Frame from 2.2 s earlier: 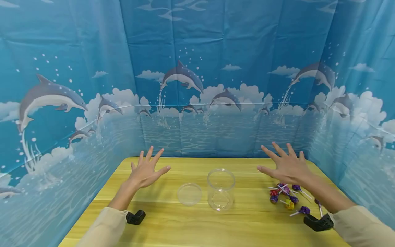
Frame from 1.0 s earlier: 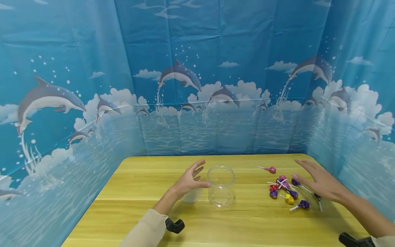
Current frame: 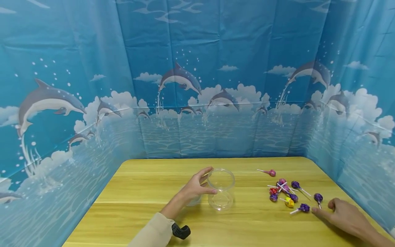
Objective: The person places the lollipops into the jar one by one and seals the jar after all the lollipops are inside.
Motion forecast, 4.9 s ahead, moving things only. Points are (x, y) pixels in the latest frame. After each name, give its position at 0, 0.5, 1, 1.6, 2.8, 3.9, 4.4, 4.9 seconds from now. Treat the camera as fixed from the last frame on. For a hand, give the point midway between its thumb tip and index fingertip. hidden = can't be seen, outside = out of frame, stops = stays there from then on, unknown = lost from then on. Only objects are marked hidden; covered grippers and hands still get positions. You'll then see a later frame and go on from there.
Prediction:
purple lollipop: (318, 199) (319, 199) (312, 189) (305, 179) (269, 161) (231, 164) (217, 174) (212, 183)

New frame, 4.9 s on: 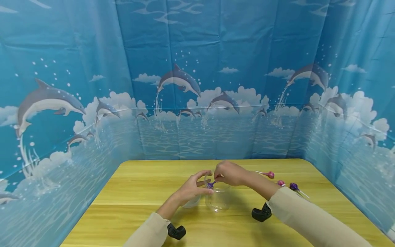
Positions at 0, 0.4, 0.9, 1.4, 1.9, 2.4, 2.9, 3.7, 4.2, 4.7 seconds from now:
purple lollipop: (211, 185) (211, 186) (225, 193) stops
right hand: (222, 182) (220, 183) (219, 181) (222, 174) (237, 169) (258, 169) (280, 176) (309, 187) (311, 194) (312, 192)

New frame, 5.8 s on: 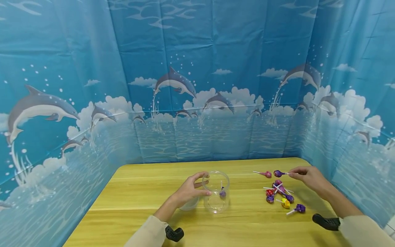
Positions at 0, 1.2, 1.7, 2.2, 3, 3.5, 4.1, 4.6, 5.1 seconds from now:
purple lollipop: (279, 174) (237, 167) (222, 171) (212, 179) (208, 189) (211, 198) stops
right hand: (294, 174) (251, 164) (237, 167) (224, 174) (216, 185) (215, 185) (221, 177) (231, 172) (246, 171)

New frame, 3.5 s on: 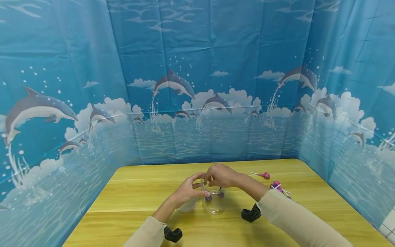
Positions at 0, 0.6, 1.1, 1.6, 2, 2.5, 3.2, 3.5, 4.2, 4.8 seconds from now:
purple lollipop: (297, 208) (297, 208) (297, 208) (297, 208) (297, 208) (297, 208) (297, 208) (297, 208) (294, 204) (292, 201)
right hand: (213, 185) (219, 177) (229, 172) (243, 172) (258, 175) (272, 186) (290, 207) (291, 214) (287, 212) (293, 190)

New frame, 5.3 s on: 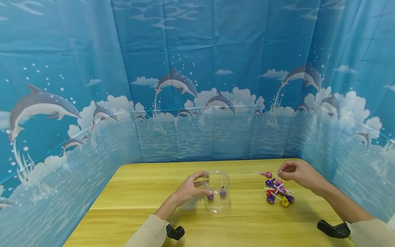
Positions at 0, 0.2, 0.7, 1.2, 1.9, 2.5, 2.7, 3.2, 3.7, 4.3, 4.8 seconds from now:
purple lollipop: (270, 183) (266, 179) (258, 174) (246, 169) (235, 170) (220, 178) (215, 184) (212, 194) (210, 201) stops
right hand: (284, 174) (280, 171) (272, 166) (260, 162) (248, 162) (231, 169) (226, 174) (218, 184) (215, 186) (221, 183) (234, 178)

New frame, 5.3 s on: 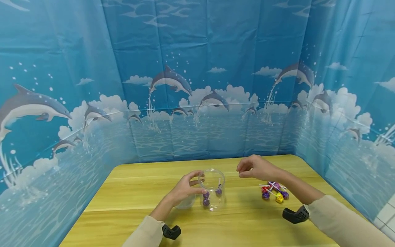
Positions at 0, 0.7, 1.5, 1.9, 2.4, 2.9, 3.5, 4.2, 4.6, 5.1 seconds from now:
yellow lollipop: (279, 198) (279, 198) (280, 199) (279, 197) (273, 191) (260, 180) (239, 168) (222, 169) (213, 179) (211, 185)
right hand: (244, 174) (264, 186) (274, 194) (276, 191) (281, 182) (272, 171) (253, 160) (234, 161) (223, 169) (220, 176)

